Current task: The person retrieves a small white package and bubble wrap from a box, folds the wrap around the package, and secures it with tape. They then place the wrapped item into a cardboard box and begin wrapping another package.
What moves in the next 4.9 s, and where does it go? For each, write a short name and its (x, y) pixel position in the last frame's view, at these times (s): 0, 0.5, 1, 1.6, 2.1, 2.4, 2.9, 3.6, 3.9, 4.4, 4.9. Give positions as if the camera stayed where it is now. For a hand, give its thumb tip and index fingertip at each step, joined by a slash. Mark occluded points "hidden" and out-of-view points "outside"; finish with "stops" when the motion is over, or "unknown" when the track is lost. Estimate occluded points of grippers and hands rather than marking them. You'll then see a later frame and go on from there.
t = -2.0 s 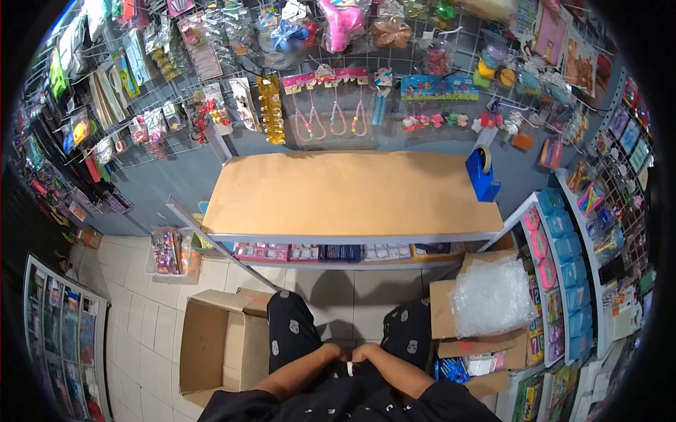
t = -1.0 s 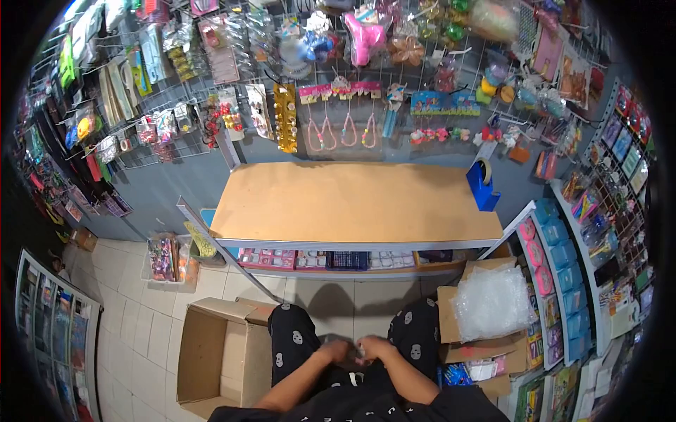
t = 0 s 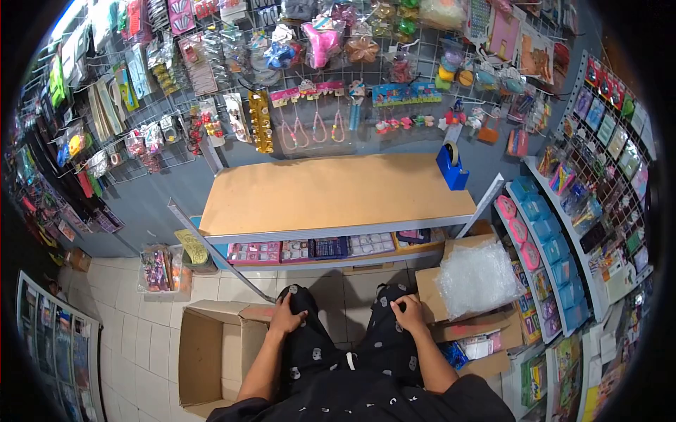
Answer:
left hand: (305, 313)/(288, 292) (297, 209)/(283, 192) (299, 211)/(283, 196) (299, 210)/(283, 195) (293, 210)/(284, 203) (290, 211)/(286, 210) (296, 233)/(293, 229) (311, 313)/(306, 301) stops
right hand: (393, 303)/(398, 303) (379, 204)/(385, 186) (376, 206)/(385, 190) (377, 207)/(385, 191) (379, 207)/(386, 192) (380, 206)/(386, 193) (387, 214)/(389, 213) (383, 309)/(384, 304) (426, 331)/(429, 330) (448, 336)/(455, 331) (471, 350)/(487, 340)

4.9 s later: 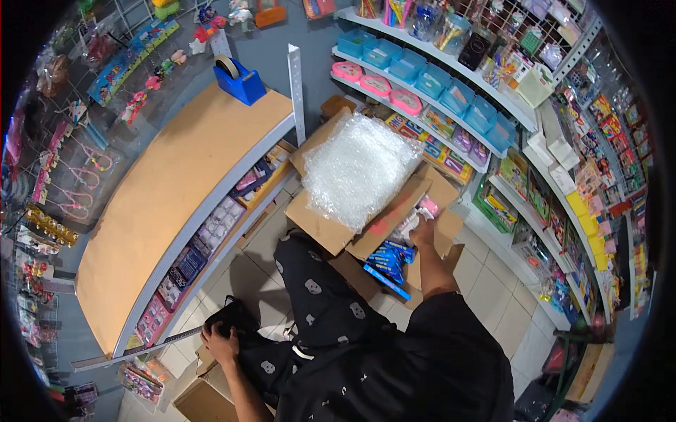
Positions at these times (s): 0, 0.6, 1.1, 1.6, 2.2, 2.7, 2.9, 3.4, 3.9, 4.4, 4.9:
small white package with pink print: hidden hidden (325, 219) (167, 233) (149, 223) (180, 170) stops
small bubble wrap sheet: (359, 168) (359, 168) (359, 168) (359, 168) (359, 168) (359, 168) (359, 168) (358, 167) (344, 167) (139, 206) (172, 210)
large bubble wrap sheet: hidden hidden hidden hidden hidden hidden hidden hidden hidden (249, 202) (241, 265)
left hand: (233, 330)/(220, 323) (235, 328)/(221, 322) (237, 331)/(223, 325) (159, 306)/(146, 298) (140, 260)/(132, 253) (126, 272)/(118, 270) (126, 270)/(116, 269) (125, 270)/(116, 270) (125, 272)/(116, 270) (124, 273)/(115, 271) (192, 264)/(139, 235)
right hand: (410, 233)/(419, 212) (427, 224)/(431, 216) (330, 224)/(333, 210) (160, 230)/(155, 217) (152, 235)/(148, 223) (191, 190)/(189, 179) (269, 209)/(270, 196) (334, 197)/(338, 184) (368, 150)/(372, 145) (145, 226)/(141, 217) (182, 215)/(186, 199)

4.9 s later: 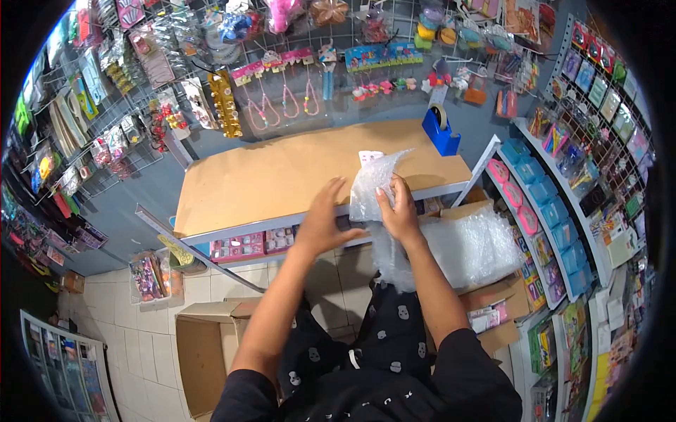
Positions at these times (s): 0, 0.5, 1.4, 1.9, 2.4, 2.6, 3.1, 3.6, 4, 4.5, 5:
small bubble wrap sheet: (376, 185) (386, 195) (316, 276) (329, 278) (327, 278) (328, 277) (328, 276) (328, 277) (340, 263) (320, 206) (321, 184)
large bubble wrap sheet: (392, 256) (375, 270) (429, 244) (461, 247) (470, 251) (472, 249) (475, 245) (485, 246) stops
left hand: (360, 229)/(343, 179) (366, 210)/(368, 190) (309, 287)/(312, 284) (321, 290)/(323, 287) (318, 292)/(319, 290) (320, 291)/(321, 288) (321, 290)/(322, 285) (324, 290)/(325, 286) (330, 283)/(335, 272) (304, 216)/(311, 204) (316, 205)/(297, 174)
right hand: (377, 193)/(386, 185) (376, 302)/(388, 271) (453, 254)/(444, 250) (500, 251)/(509, 249) (449, 241)/(474, 228) (454, 239)/(477, 228) (426, 254)/(445, 227) (447, 265)/(459, 239) (383, 266)/(399, 233) (345, 187)/(363, 167) (349, 168)/(360, 158)

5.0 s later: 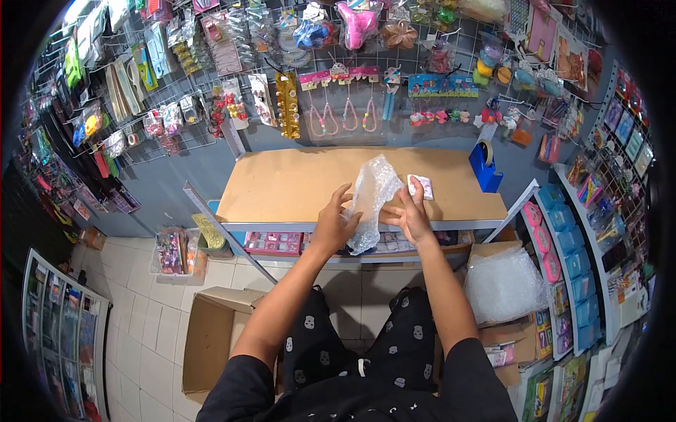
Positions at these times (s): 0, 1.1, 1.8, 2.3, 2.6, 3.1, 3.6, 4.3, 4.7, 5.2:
small white package with pink print: (421, 187) (421, 187) (421, 187) (421, 187) (421, 187) (421, 187) (421, 187) (420, 191) (426, 186) (363, 191)
small bubble wrap sheet: (373, 198) (365, 188) (366, 187) (372, 186) (371, 189) (369, 192) (364, 190) (363, 192) (363, 191) (359, 188)
left hand: (362, 217)/(349, 185) (346, 205)/(342, 191) (345, 204)/(343, 191) (354, 215)/(345, 191) (337, 230)/(347, 190) (329, 228)/(346, 196) (351, 238)/(342, 193) (337, 214)/(336, 197) stops
right hand: (399, 188)/(408, 180) (379, 206)/(383, 198) (380, 206)/(383, 198) (423, 218)/(415, 229) (423, 216)/(425, 223) (425, 218)/(423, 219) (416, 228)/(414, 239) (413, 198)/(422, 185) (416, 195)/(428, 180) (361, 205)/(365, 186)

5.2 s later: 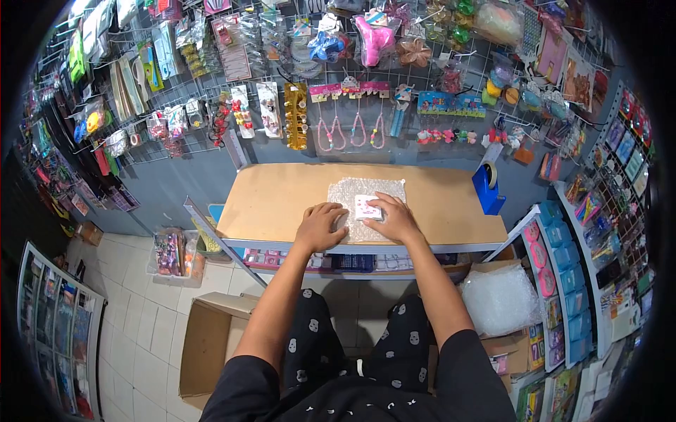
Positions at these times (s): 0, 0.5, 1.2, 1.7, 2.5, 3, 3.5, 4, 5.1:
left hand: (346, 231)/(345, 211) (353, 226)/(359, 201) (374, 234)/(366, 210) (368, 226)/(367, 211) (367, 226)/(366, 211) (357, 218)/(357, 202) (358, 216)/(360, 206) (325, 195)/(319, 192) (370, 203)/(364, 188)
right hand: (366, 222)/(371, 202) (381, 217)/(385, 202) (397, 217)/(406, 214) (392, 210)/(399, 200) (377, 211)/(379, 198) (372, 218)/(372, 201) (370, 216)/(366, 201) (370, 219)/(363, 207) (370, 218)/(373, 202)

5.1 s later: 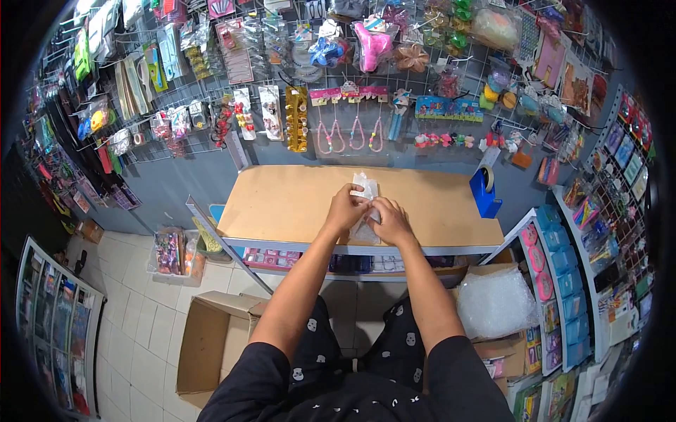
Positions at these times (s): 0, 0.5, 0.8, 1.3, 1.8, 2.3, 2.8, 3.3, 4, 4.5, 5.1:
left hand: (368, 205)/(361, 191) (359, 204)/(363, 189) (356, 225)/(362, 220) (358, 230)/(364, 222) (357, 232)/(365, 223) (355, 233)/(368, 225) (358, 235)/(367, 226) (356, 233)/(366, 226) (368, 229)/(363, 221) (363, 211)/(359, 202) (365, 213)/(354, 202)
right hand: (368, 220)/(371, 204) (376, 211)/(374, 204) (373, 212)/(373, 206) (386, 228)/(374, 226) (389, 235)/(373, 231) (378, 250)/(372, 234) (375, 251)/(372, 238) (375, 249)/(371, 239) (374, 213)/(374, 212) (373, 206)/(377, 206) (373, 210)/(383, 204)

